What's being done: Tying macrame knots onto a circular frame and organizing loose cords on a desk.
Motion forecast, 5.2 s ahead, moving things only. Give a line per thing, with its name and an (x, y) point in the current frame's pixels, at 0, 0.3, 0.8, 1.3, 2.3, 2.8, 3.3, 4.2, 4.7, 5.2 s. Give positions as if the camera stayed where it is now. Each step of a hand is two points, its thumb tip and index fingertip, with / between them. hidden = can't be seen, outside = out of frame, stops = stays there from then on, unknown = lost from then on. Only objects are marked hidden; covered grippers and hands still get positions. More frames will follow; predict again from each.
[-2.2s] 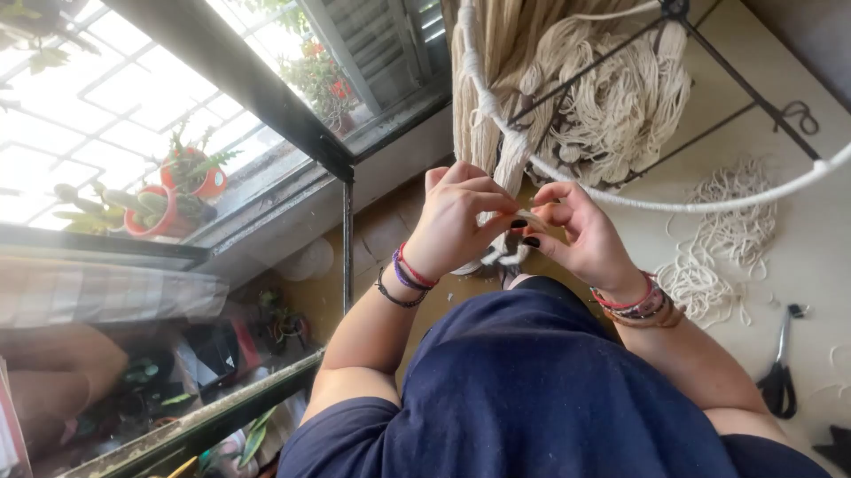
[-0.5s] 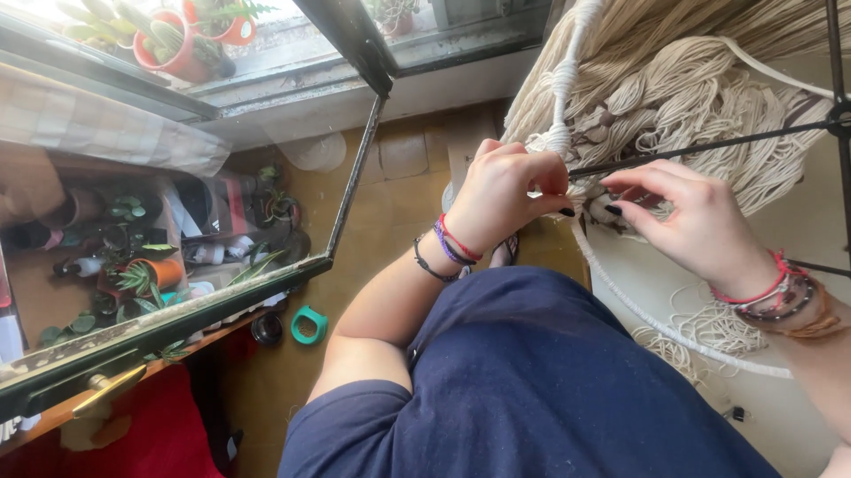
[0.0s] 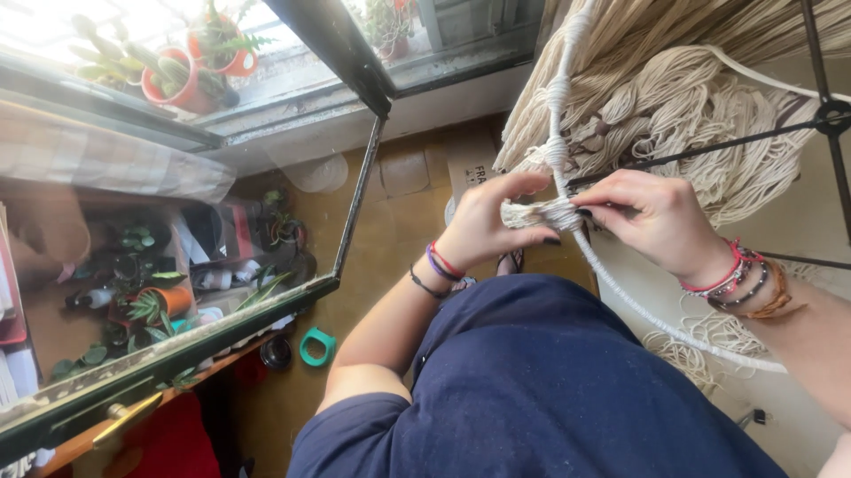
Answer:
cream cord bundle: (548, 214) (569, 213) (568, 218) (565, 220) (564, 221) (591, 241) (591, 241) (591, 241) (591, 241) (576, 213)
short piece of white string: hidden hidden hidden hidden hidden outside (755, 459) outside (602, 351) (551, 265)
left hand: (557, 242)/(546, 184) (594, 236)/(601, 173) (579, 231)/(580, 200) (563, 242)/(580, 191) (577, 227)/(570, 208) (639, 362)/(634, 351) (741, 427)/(746, 423) (825, 467)/(829, 467) (584, 312)/(561, 299) (583, 261)/(621, 204)
right hand: (586, 207)/(574, 199) (598, 206)/(588, 190) (589, 214)/(579, 203) (607, 212)/(584, 199) (577, 249)/(571, 220) (729, 468)/(733, 453) (702, 430)/(715, 441) outside (617, 370)/(612, 371) (579, 291)/(577, 289)

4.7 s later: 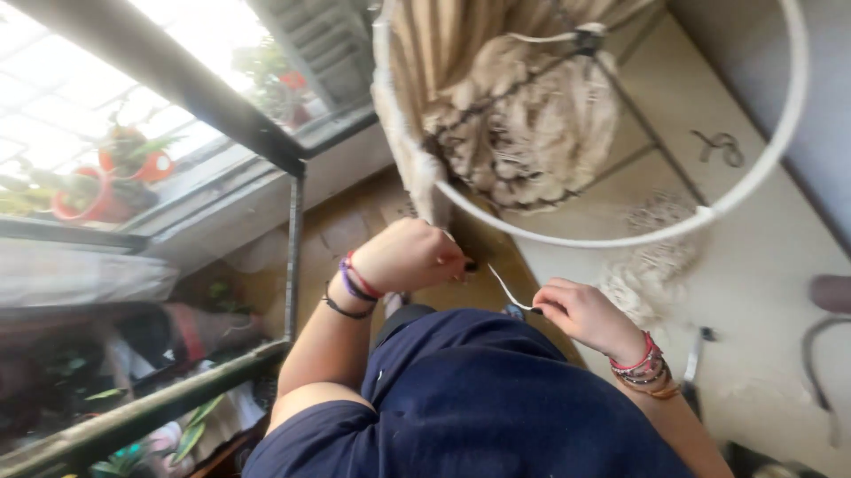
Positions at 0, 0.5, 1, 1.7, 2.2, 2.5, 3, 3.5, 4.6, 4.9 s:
cream cord bundle: (428, 193) (419, 190) (433, 210) (415, 205) (401, 203) (396, 201) (396, 201) (396, 201) (369, 196) (372, 195)
short piece of white string: (509, 292) (444, 246) (458, 216) (420, 168) (390, 213) (365, 225) (358, 213) (377, 208) (353, 213) (363, 210)
left hand: (469, 265)/(451, 266) (445, 224)/(448, 166) (438, 221)/(423, 216) (405, 177)/(416, 176) (369, 192)/(381, 202) (364, 209)/(374, 224) (368, 245)/(375, 240) (369, 213)/(371, 213) (365, 225)/(367, 205) (355, 208)/(361, 206)
right hand: (543, 305)/(541, 309) (483, 256)/(483, 257) (482, 218)/(480, 219) (458, 176)/(450, 180) (435, 219)/(424, 214) (392, 251)/(385, 252) (395, 224)/(394, 224) (416, 231)/(410, 231) (404, 224)/(402, 224) (409, 218)/(408, 216)

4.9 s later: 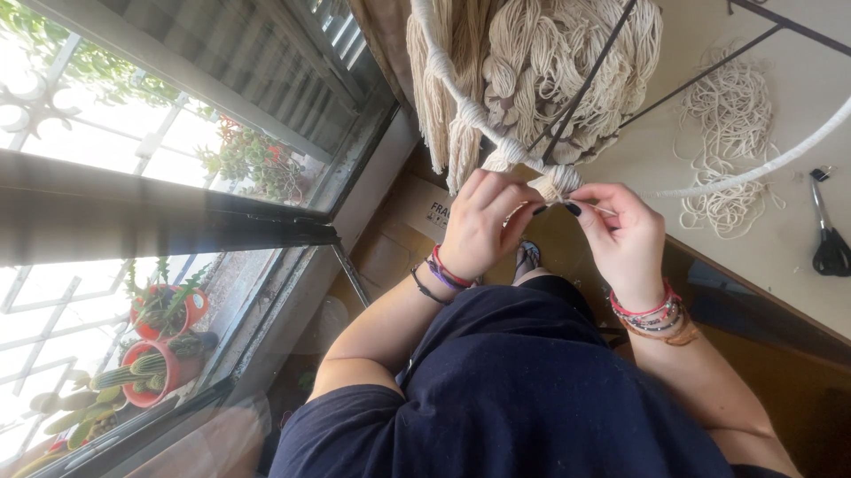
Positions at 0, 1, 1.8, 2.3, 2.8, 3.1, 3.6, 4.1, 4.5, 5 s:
short piece of white string: (565, 202) (583, 199) (565, 192) (575, 193) (578, 203) (563, 199) (566, 196) (567, 197) (567, 219) (579, 225)
left hand: (540, 203)/(539, 200) (536, 202)/(534, 189) (546, 222)/(529, 216) (540, 229)/(528, 222) (540, 221)/(527, 216) (553, 224)/(537, 225) (539, 233)/(524, 221) (536, 223)/(523, 216) (561, 260)/(544, 255) (633, 197)/(601, 198)
right hand: (580, 197)/(576, 194) (618, 209)/(635, 242) (571, 227)/(589, 239) (571, 237)/(593, 246) (594, 219)/(597, 213) (569, 202)/(586, 223) (581, 201)/(576, 215) (601, 199)/(573, 212) (588, 212)/(565, 208) (566, 222)/(553, 226)

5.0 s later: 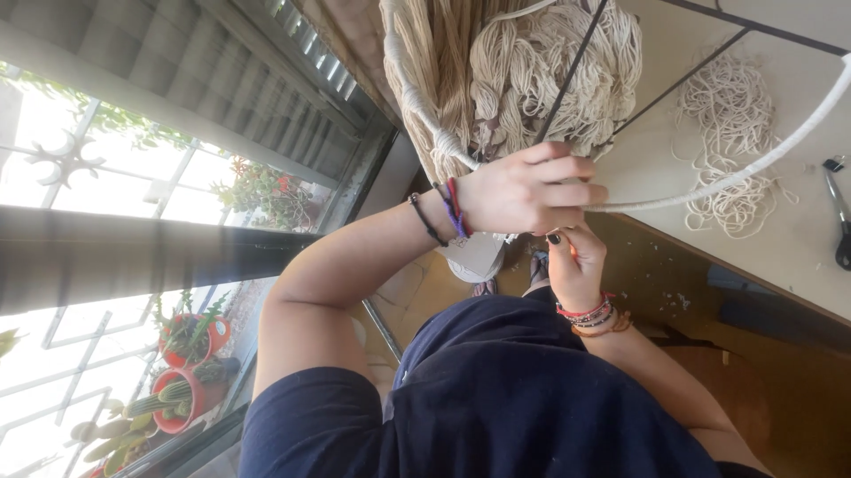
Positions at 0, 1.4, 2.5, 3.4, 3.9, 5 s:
short piece of white string: (565, 239) (562, 235) (566, 231) (559, 244) (555, 210) hidden
left hand: (600, 213)/(573, 215) (575, 232)/(555, 215) (571, 222)/(545, 211) (492, 200)/(499, 195) (517, 221)/(516, 217) (555, 209)/(543, 228)
right hand: (559, 235)/(547, 239) (558, 228)/(540, 235) (559, 226)/(544, 230) (580, 217)/(567, 216) (574, 201)/(586, 227) (561, 272)/(567, 262)

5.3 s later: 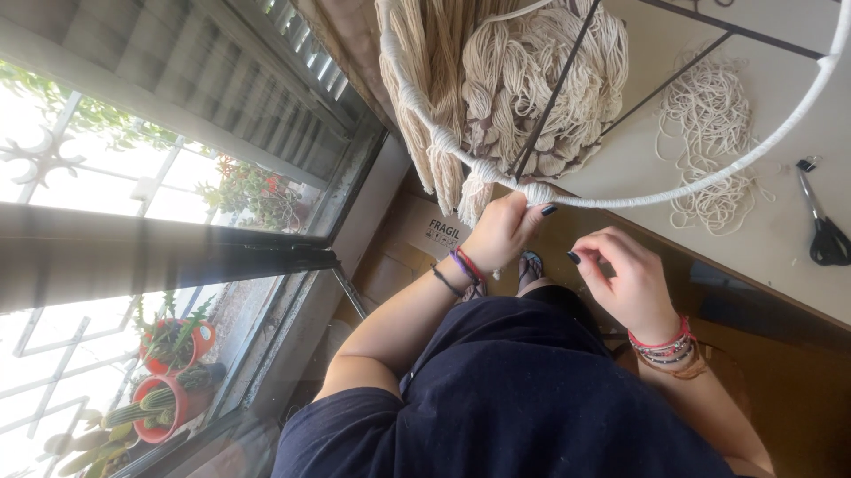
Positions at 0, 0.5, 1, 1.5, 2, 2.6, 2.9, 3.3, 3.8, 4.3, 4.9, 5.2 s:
cream cord bundle: (537, 197) (520, 211) (577, 247) stops
large tangle of loose cords: (705, 106) (705, 106) (705, 106) (676, 180) (749, 192) (779, 147) stops
small tangle of loose cords: (710, 200) (710, 200) (710, 200) (680, 264) (753, 250) (780, 204) (780, 204) (728, 169) (825, 195) outside stops
long white cord strands: hidden hidden hidden hidden hidden hidden hidden hidden hidden (750, 274) (725, 264) (753, 293)
left hand: (551, 207)/(529, 224) (516, 232)/(500, 210) (592, 259)/(581, 253) (646, 195)/(657, 163) (672, 206)/(701, 195) (677, 258)/(693, 251) (673, 247)/(681, 238) (711, 178)/(717, 167) (750, 172)/(756, 169) (737, 282)/(773, 252) (708, 268)/(703, 271) (767, 298)/(764, 295)
right hand: (577, 254)/(574, 249) (591, 267)/(588, 262) (645, 269)/(651, 252) (645, 282)/(648, 249) (706, 269)/(721, 241) (688, 270)/(695, 238) (678, 271)/(682, 240) (691, 272)/(687, 243) (789, 232)/(789, 219) (767, 271)/(751, 281) (783, 252)/(766, 251) (772, 260)/(756, 266)

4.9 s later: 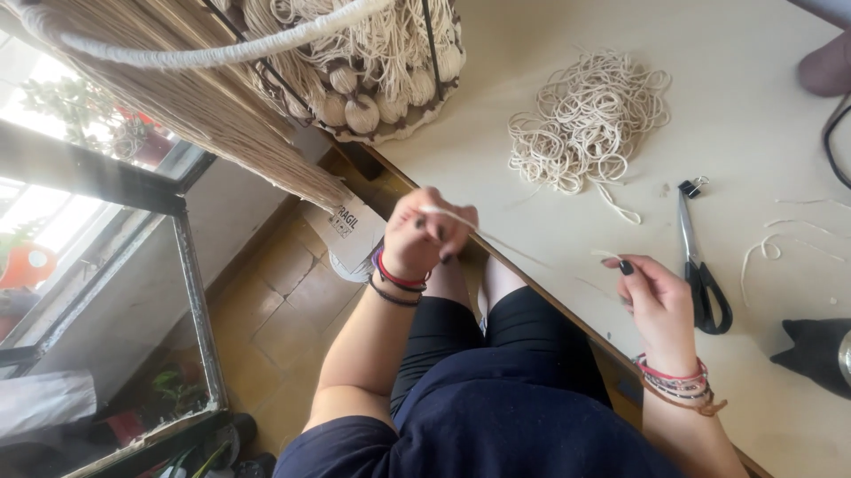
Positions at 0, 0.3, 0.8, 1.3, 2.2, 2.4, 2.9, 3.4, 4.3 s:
long white cord strands: (519, 252) (548, 302) (510, 276) (511, 297) (555, 307) (579, 253) (593, 200) (619, 258) (572, 262)
left hand: (439, 227)/(449, 238) (536, 300)/(541, 298) (440, 247)/(449, 249) (478, 237)/(478, 235) (566, 153)/(566, 146) (583, 165)/(579, 156) (593, 185)/(591, 177) (552, 214)/(566, 222) (495, 114)/(510, 133)
right hand: (623, 267)/(607, 263) (599, 270)/(580, 276) (573, 278)/(563, 287) (583, 281)/(571, 289) (617, 233)/(601, 240) (625, 188)/(604, 182) (589, 190)/(572, 211) (663, 246)/(650, 251) (589, 268)/(574, 281)

